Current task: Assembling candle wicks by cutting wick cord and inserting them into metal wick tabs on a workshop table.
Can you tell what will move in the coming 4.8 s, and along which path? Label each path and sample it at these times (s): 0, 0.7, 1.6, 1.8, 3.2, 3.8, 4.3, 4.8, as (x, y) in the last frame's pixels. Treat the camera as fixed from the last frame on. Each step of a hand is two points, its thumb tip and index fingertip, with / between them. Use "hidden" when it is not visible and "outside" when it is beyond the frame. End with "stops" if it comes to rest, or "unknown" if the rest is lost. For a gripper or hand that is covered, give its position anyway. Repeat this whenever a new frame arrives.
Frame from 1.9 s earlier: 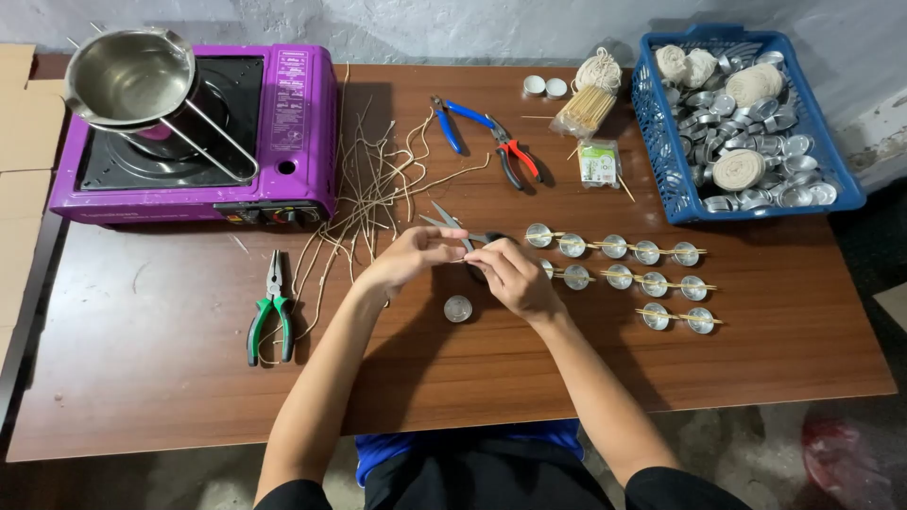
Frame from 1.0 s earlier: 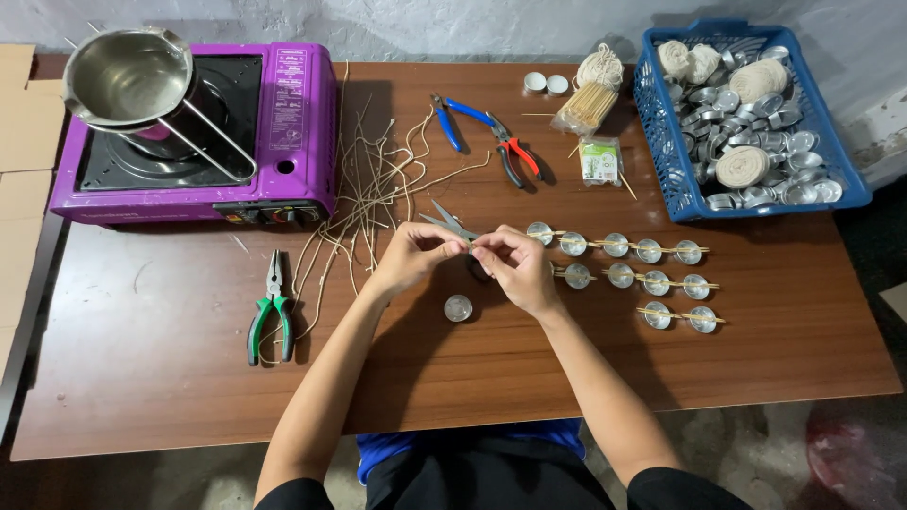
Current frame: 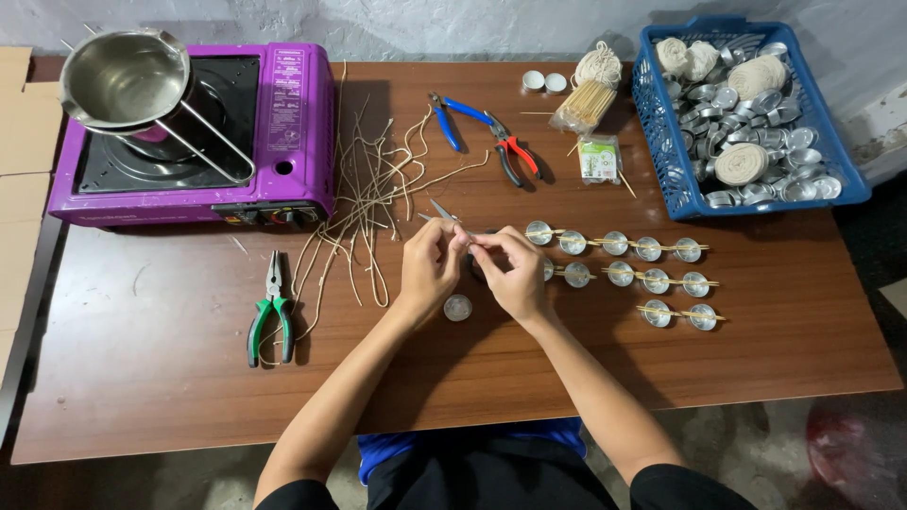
red and black needle-nose pliers: (509, 149) (509, 149) (509, 149) (509, 149) (483, 240) (476, 241) stops
small wooden stick wick holder: (465, 235) (466, 233) (465, 222) (452, 217) (446, 205) stops
left hand: (466, 232)/(463, 237) (463, 232)/(449, 218) (466, 231)/(464, 215) (458, 221)/(464, 219) (446, 214)/(434, 192) (445, 215)/(434, 193) (441, 212)/(433, 198) (445, 212)/(444, 205)
right hand: (472, 244)/(470, 238) (466, 249)/(472, 240) (466, 241)/(469, 233) (462, 247)/(472, 235) (496, 255)/(502, 264) (486, 256)/(490, 262) (479, 256)/(485, 263) (480, 254)/(482, 262)

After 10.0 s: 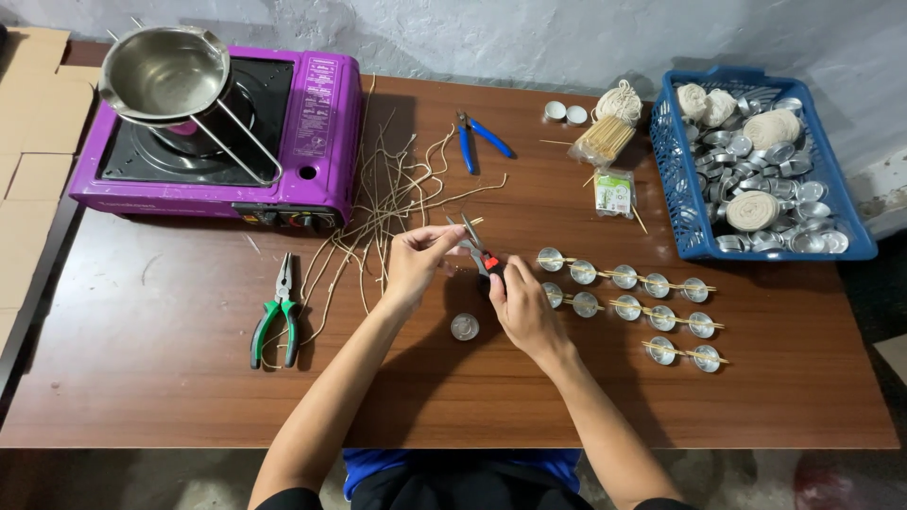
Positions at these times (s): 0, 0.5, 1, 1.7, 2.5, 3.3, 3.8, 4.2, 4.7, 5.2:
red and black needle-nose pliers: (490, 261) (492, 261) (491, 261) (492, 262) (489, 261) (489, 261) (490, 263) (544, 193) (536, 170) (535, 177)
small wooden stick wick holder: (468, 225) (469, 226) (470, 225) (469, 225) (466, 226) (467, 226) (466, 225) (452, 232) (434, 262) (430, 271)
left hand: (466, 231)/(463, 225) (468, 230)/(465, 227) (467, 231)/(465, 227) (467, 232)/(465, 227) (467, 231)/(461, 222) (469, 231)/(461, 223) (464, 230)/(460, 222) (450, 238)/(449, 231) (433, 270)/(425, 265) (393, 250)/(389, 244)
right hand: (492, 277)/(503, 283) (496, 278)/(503, 282) (495, 278)/(503, 280) (494, 279)/(504, 283) (492, 275)/(499, 284) (493, 279)/(501, 280) (491, 276)/(497, 276) (539, 209)/(557, 219) (530, 189)/(552, 179) (500, 272)/(508, 260)

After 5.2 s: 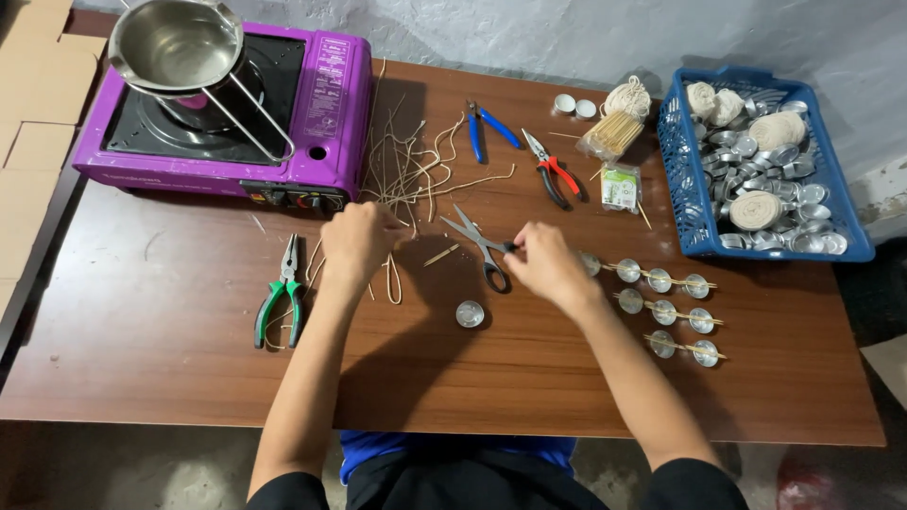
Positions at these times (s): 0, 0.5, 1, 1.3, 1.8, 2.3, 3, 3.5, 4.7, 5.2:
black-handled scissors: (482, 242) (479, 239) (477, 242) (478, 242) (493, 210) (507, 208) (460, 231) (453, 238) stops
length of wick cord: hidden hidden hidden hidden hidden hidden (422, 195) (426, 199) (445, 208) (446, 212)
left hand: (404, 235)/(399, 229) (401, 232)/(400, 223) (416, 225)/(418, 217) (425, 217)/(428, 212) (424, 216)/(426, 208) (428, 219)/(427, 203) (429, 206)/(419, 191) (437, 213)/(420, 194) (444, 213)/(446, 212) (442, 215)/(442, 211)
right hand: (509, 262)/(517, 249) (500, 271)/(507, 247) (486, 278)/(501, 248) (486, 279)/(495, 249) (501, 230)/(493, 219) (526, 214)/(491, 224) (457, 253)/(459, 258) (447, 261)/(451, 250) (461, 274)/(459, 266) (463, 270)/(467, 268)

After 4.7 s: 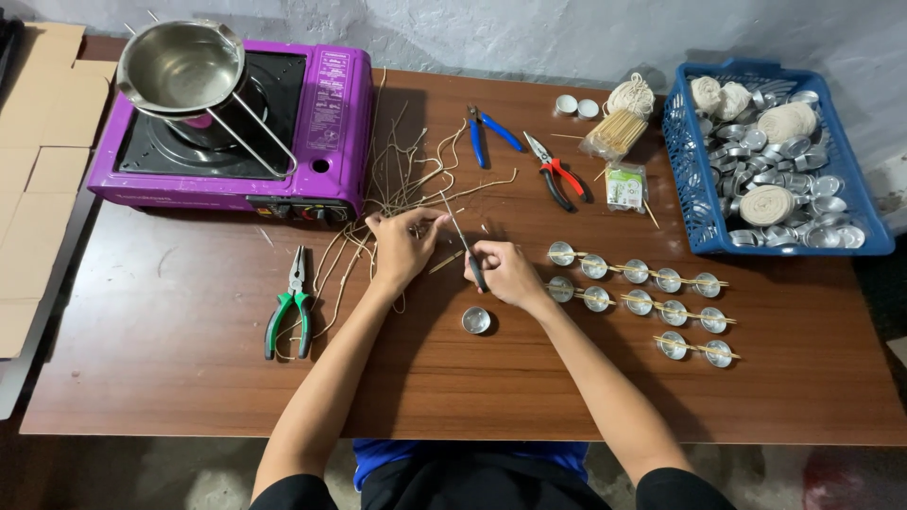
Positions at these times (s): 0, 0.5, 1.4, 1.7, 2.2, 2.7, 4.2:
black-handled scissors: (465, 246) (464, 244) (465, 242) (466, 242) (472, 242) (480, 248) (488, 230)
left hand: (447, 219)/(449, 217) (445, 221)/(446, 217) (441, 222)/(446, 216) (439, 221)/(446, 217) (430, 213)/(434, 204) (456, 225)/(450, 215) (422, 204)/(431, 192)
right hand: (466, 279)/(464, 271) (468, 275)/(472, 273) (474, 273)/(479, 272) (476, 268)/(480, 272) (487, 271)/(486, 260) (500, 271)/(492, 247) (461, 265)/(450, 251)

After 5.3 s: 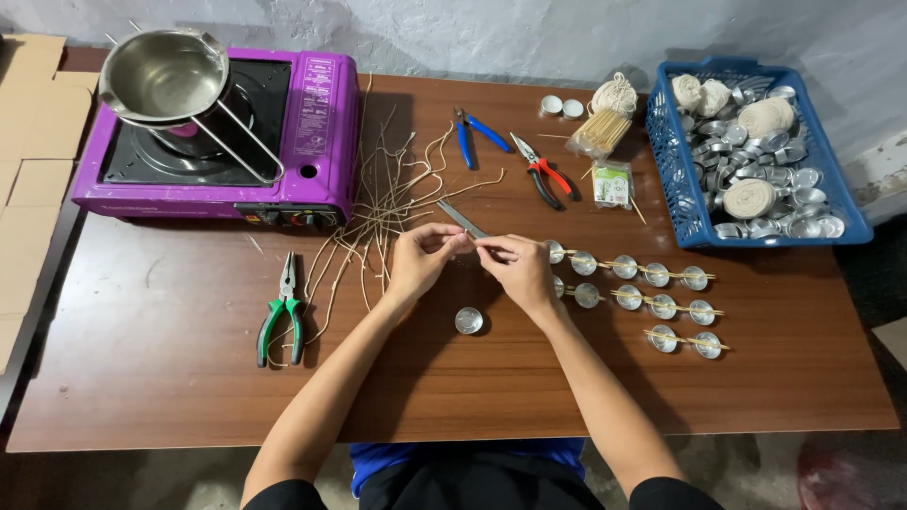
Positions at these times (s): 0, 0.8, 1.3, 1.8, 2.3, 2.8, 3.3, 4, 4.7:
small wooden stick wick holder: (471, 239) (471, 248) (471, 246) (474, 249) (475, 247) (477, 250) (477, 257) stops
left hand: (469, 237)/(466, 229) (459, 242)/(468, 235) (468, 251)/(472, 244) (475, 252)/(475, 247) (474, 250)/(474, 242) (480, 253)/(477, 252) (477, 259)/(479, 257) (476, 264)/(470, 261) (477, 262)/(468, 261)
right hand: (477, 250)/(475, 241) (482, 253)/(479, 244) (478, 255)/(476, 244) (481, 250)/(475, 244) (482, 249)/(476, 247) (482, 251)/(483, 245) (479, 256)/(483, 248) (474, 265)/(471, 262) (478, 267)/(474, 264)

